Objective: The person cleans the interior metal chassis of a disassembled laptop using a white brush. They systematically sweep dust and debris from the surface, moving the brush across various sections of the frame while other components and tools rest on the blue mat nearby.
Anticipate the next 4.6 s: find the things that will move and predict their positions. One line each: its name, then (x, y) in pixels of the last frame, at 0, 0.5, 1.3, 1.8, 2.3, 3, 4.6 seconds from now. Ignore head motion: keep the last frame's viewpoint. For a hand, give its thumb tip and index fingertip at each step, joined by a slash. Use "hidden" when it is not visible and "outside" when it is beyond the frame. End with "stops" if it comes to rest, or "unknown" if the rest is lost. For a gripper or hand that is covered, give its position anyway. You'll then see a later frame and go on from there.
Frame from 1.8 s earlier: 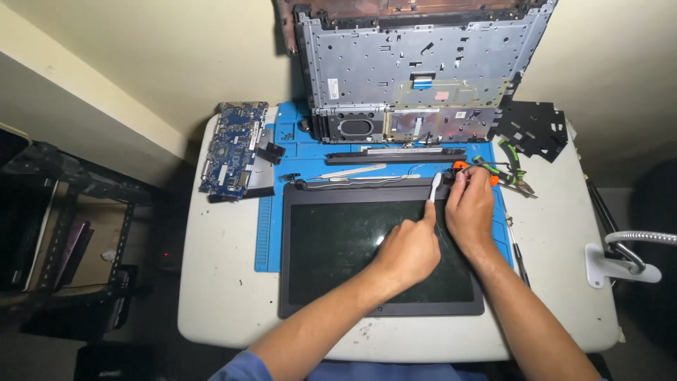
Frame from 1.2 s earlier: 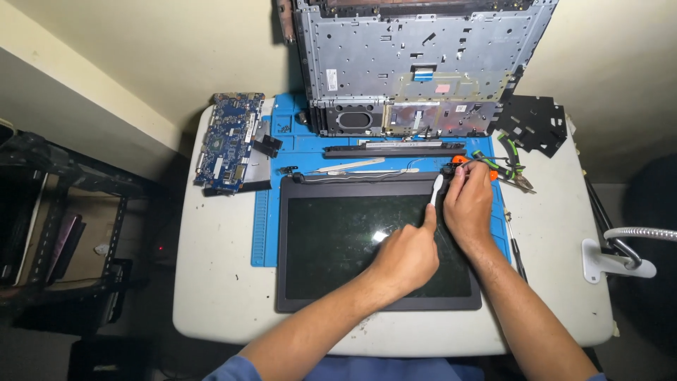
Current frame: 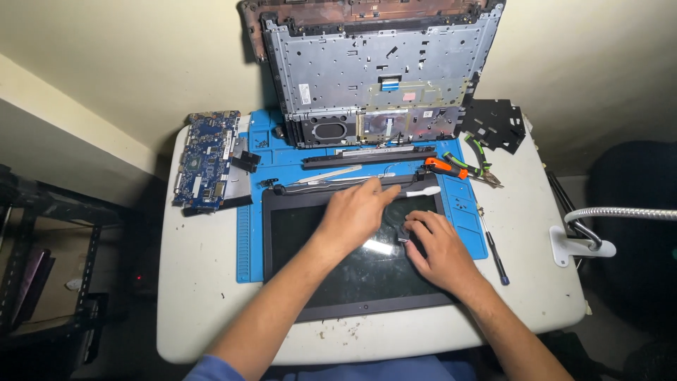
white toothbrush: (408, 195) (338, 211) (320, 229) (319, 226) (318, 227) (196, 247) (197, 330)
silver metal laptop keyboard chassis: (379, 80) (379, 80) (379, 80) (381, 83) (380, 87) (372, 52) (315, 325)
black display cable with connector: (389, 226) (377, 211) (377, 211) (377, 211) (377, 211) (377, 211) (377, 191)
left hand: (384, 195)/(396, 190) (331, 227)/(325, 215) (305, 244)/(306, 234) (304, 243)/(305, 232) (302, 245)/(305, 233) (230, 249)/(230, 253) (226, 364)/(218, 343)
right hand: (408, 242)/(406, 231) (444, 206)/(436, 215) (476, 82)/(475, 85) (476, 74)/(468, 105) (483, 78)/(471, 98) (518, 49)/(491, 37) (370, 187)/(386, 174)

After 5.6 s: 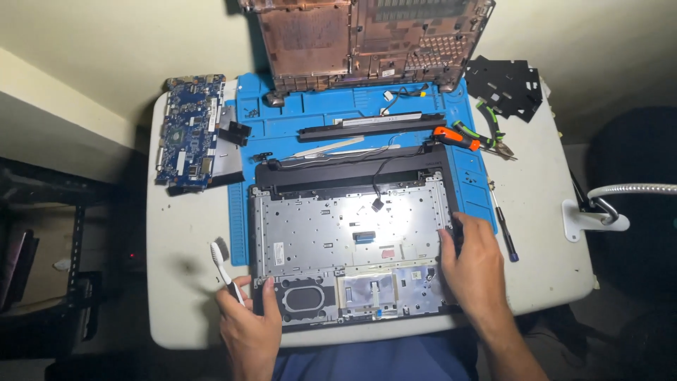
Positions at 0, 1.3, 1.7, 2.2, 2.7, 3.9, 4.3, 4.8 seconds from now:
white toothbrush: (227, 280) (272, 250) (228, 201) (253, 210) (247, 197) (285, 246) (271, 213) (300, 206)
silver metal laptop keyboard chassis: (354, 249) (364, 236) stops
left hand: (270, 284)/(244, 283) (253, 262)/(260, 250) (224, 223)/(227, 209) (245, 240)/(244, 214) (226, 210)/(234, 195) (266, 264)/(269, 244) (263, 239)/(269, 221) (280, 224)/(292, 209)
right hand: (443, 234)/(456, 213) (327, 276)/(328, 222) (329, 267)/(325, 218) (327, 265)/(319, 217) (325, 264)/(319, 216) (325, 264)/(322, 218) (389, 265)/(414, 213) (393, 259)/(415, 212)

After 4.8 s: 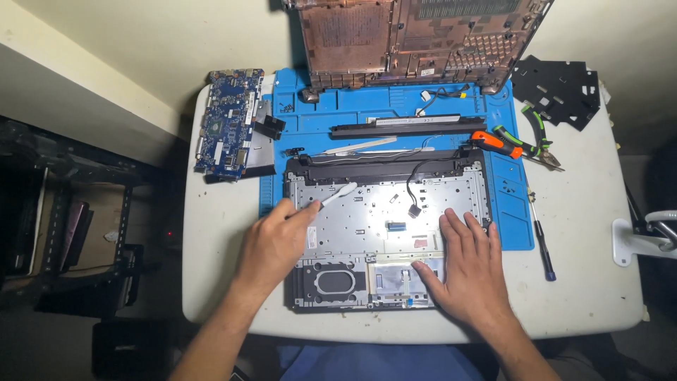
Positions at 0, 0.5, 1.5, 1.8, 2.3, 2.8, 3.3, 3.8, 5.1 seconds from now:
white toothbrush: (327, 201) (366, 207) (429, 226) (434, 206) (444, 211) (440, 185) (412, 174) (439, 178) (468, 169)
left hand: (306, 217)/(319, 204) (345, 215)/(360, 207) (400, 223)/(427, 214) (403, 219)/(433, 205) (415, 209)/(437, 196) (420, 194)/(438, 185) (388, 182)/(402, 178) (413, 185)/(428, 180) (431, 192)/(441, 184)
right hand: (417, 262)/(444, 216) (417, 261)/(442, 214) (431, 275)/(502, 225) (431, 276)/(504, 231) (431, 277)/(503, 234) (433, 273)/(489, 230) (434, 274)/(477, 224) stops

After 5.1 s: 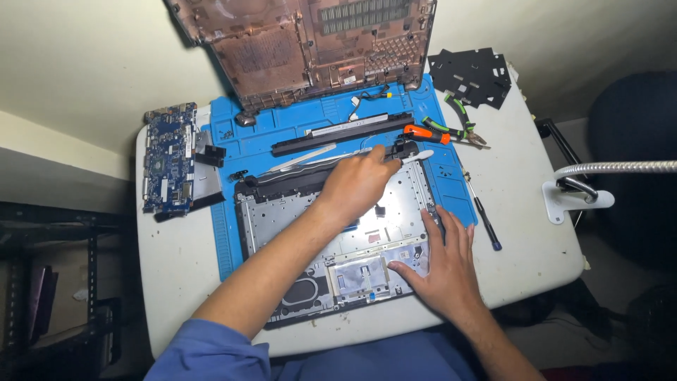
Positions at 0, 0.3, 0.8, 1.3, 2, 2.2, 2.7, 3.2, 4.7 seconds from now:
white toothbrush: (405, 161) (395, 178) (399, 204) (406, 239) (358, 258) (366, 270) (310, 262) (299, 258) (314, 270)
left hand: (377, 188)/(383, 179) (372, 193)/(388, 190) (372, 213)/(384, 211) (383, 253)/(399, 247) (326, 269)/(348, 259) (330, 281)/(353, 270) (287, 279)/(301, 264) (281, 279)/(288, 267) (285, 278)/(302, 274)
right hand: (393, 263)/(425, 211) (393, 262)/(438, 220) (435, 188)/(419, 175) (408, 203)/(414, 180) (397, 202)/(411, 174) (395, 200)/(413, 175) (377, 268)/(371, 233) (377, 267)/(370, 239) (383, 253)/(381, 221)

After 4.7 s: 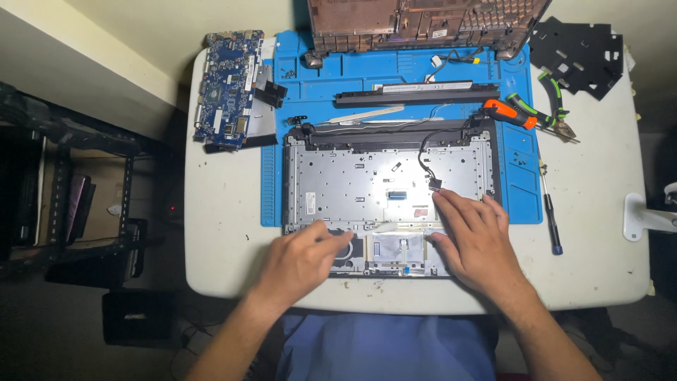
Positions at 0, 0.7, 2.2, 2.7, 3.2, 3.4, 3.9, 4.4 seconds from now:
white toothbrush: (360, 234) (318, 185) (378, 156) (384, 144) (387, 144) (331, 146) (360, 141) (381, 145)
left hand: (329, 235)/(345, 235) (300, 202)/(315, 199) (352, 163)/(360, 163) (352, 151)/(363, 151) (361, 150)/(368, 150) (316, 152)/(318, 153) (341, 150)/(346, 150) (359, 152)/(363, 151)
right hand: (432, 232)/(436, 198) (454, 216)/(458, 214) (446, 193)/(450, 174) stops

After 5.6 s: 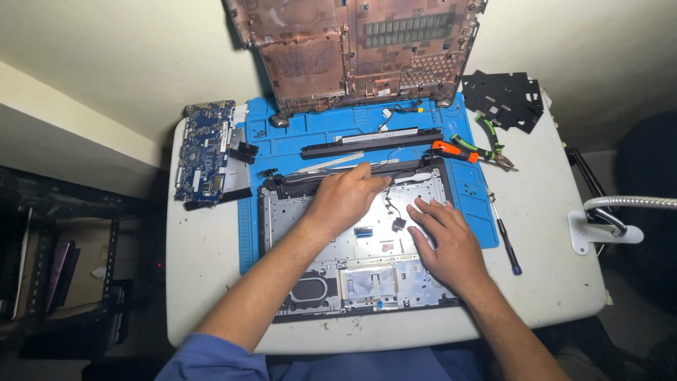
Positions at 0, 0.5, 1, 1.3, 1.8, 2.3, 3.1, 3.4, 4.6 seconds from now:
white toothbrush: (399, 181) (366, 194) (409, 190) (425, 194) (426, 204) (425, 231) (417, 268) (413, 287) (313, 184)
left hand: (382, 183)/(387, 184) (351, 198)/(354, 199) (392, 198)/(397, 200) (399, 193)/(406, 198) (402, 201)/(409, 202) (397, 232)/(406, 234) (388, 263)/(399, 262) (371, 278)/(397, 276) (299, 189)/(304, 192)
right hand: (411, 227)/(408, 211) (411, 229)/(418, 210) (396, 241)/(447, 197) (403, 238)/(453, 197) (448, 183)/(437, 177) (442, 191)/(438, 182) (431, 207)/(437, 179) (423, 216)/(436, 175) (420, 205)/(434, 178)

